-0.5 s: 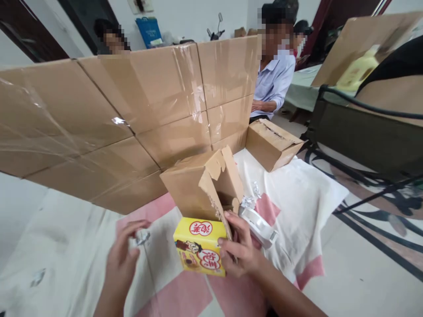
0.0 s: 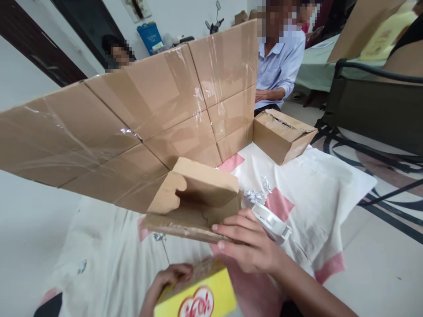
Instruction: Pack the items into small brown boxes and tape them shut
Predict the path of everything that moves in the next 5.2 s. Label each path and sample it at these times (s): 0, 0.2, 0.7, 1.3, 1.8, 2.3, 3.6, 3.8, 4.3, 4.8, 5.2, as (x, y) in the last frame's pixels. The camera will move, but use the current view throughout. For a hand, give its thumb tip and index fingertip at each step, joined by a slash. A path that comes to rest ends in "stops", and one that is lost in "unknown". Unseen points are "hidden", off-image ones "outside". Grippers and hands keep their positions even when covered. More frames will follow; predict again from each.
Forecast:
small brown cardboard box: (197, 204) (186, 227) (181, 237) (181, 237) (176, 240) (178, 238) (183, 261) (186, 260) (185, 248) (181, 255) (181, 255)
yellow snack box: (197, 295) (195, 269) (192, 224) (179, 230) (181, 235) (175, 236) (187, 242) (187, 243) (184, 247) (183, 250) (183, 250)
right hand: (224, 248)/(219, 246) (217, 270)/(208, 272) (227, 255)/(224, 260) (225, 253)/(226, 260) (219, 257)/(218, 263) (226, 257)/(220, 253) (226, 236)/(223, 211) (225, 236)/(223, 212) (269, 219)/(265, 213) (278, 215)/(278, 225) (272, 221)/(285, 231)

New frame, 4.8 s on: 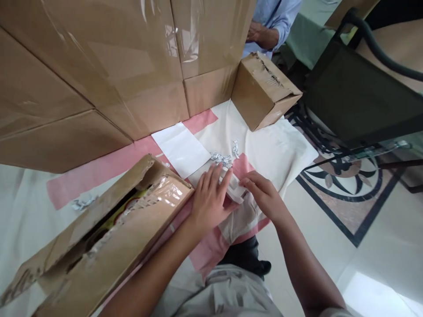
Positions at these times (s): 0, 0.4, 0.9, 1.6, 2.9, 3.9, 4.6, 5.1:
white tape dispenser: (233, 188) (233, 186) (235, 187) (235, 187) (236, 188) (236, 190) (225, 183) (234, 188)
left hand: (239, 201)/(232, 170) (237, 199)/(231, 171) (237, 199)/(230, 172) (237, 182)/(232, 173) (236, 176)/(232, 174) (241, 194)/(243, 184) (233, 202)/(245, 195) (236, 192)/(242, 195)
right hand: (243, 179)/(240, 187) (236, 184)/(246, 193) (248, 197)/(267, 210) (249, 196)/(263, 213) (246, 200)/(250, 210) (256, 205)/(253, 214) (250, 204)/(246, 203) (267, 189)/(263, 190)

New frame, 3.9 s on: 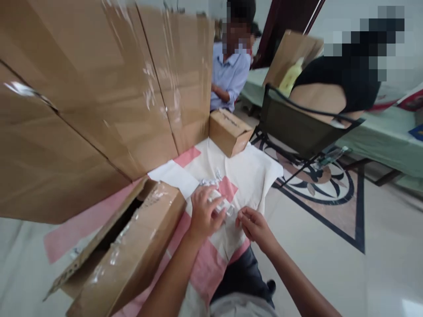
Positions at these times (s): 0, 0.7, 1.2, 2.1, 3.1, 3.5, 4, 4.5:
white tape dispenser: (221, 204) (211, 200) (220, 203) stops
strip of clear tape: hidden hidden hidden hidden hidden hidden (227, 217) (197, 234)
left hand: (225, 206)/(225, 197) (219, 213)/(228, 205) (221, 206)/(227, 207) (226, 200)/(229, 202) (235, 206)/(234, 203) (227, 218)/(235, 210) (225, 228)/(226, 216) (191, 259)/(199, 254)
right hand: (237, 211)/(239, 221) (230, 209)/(229, 211) (243, 197)/(242, 199) (235, 196)/(235, 190) (237, 196)/(237, 191) (237, 196)/(237, 192) (234, 214)/(230, 212) (206, 229)/(203, 212)

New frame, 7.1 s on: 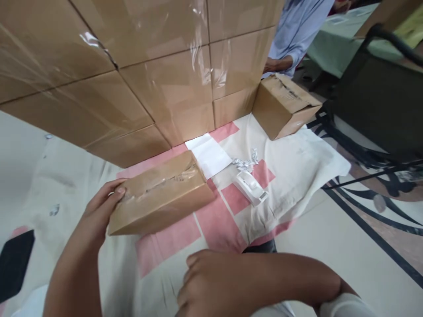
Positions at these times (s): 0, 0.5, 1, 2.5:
small brown cardboard box: (161, 195) (145, 207) stops
left hand: (127, 186)/(127, 183) (219, 237)/(227, 236) (236, 153)/(238, 152) (205, 186)/(203, 170)
right hand: outside (265, 178)/(275, 193) (253, 159)/(248, 160) (228, 156)/(223, 154)

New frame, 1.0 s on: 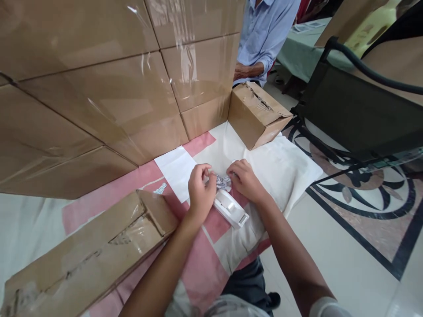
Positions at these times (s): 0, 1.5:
left hand: (211, 174)/(213, 172) (165, 235)/(160, 215)
right hand: (231, 175)/(225, 176) (195, 188)/(190, 185)

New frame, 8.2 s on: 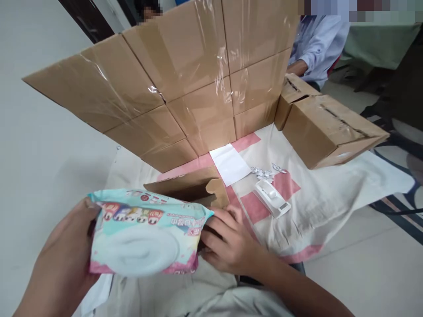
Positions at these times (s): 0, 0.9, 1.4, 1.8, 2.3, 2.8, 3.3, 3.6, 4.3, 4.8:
small brown cardboard box: (188, 192) (188, 222) (185, 221) (196, 230) (187, 207) (187, 215) stops
pastel wet wipes pack: hidden hidden (195, 202) (194, 204) (203, 195) (190, 210) stops
right hand: (203, 241)/(201, 237) (195, 244)/(194, 246) (206, 227)/(199, 228) (217, 211)/(211, 195) (218, 194)/(218, 180) (286, 192)/(283, 200) (273, 193)/(288, 205) (269, 192)/(283, 205) (281, 207)/(289, 222) (290, 214)/(299, 232)

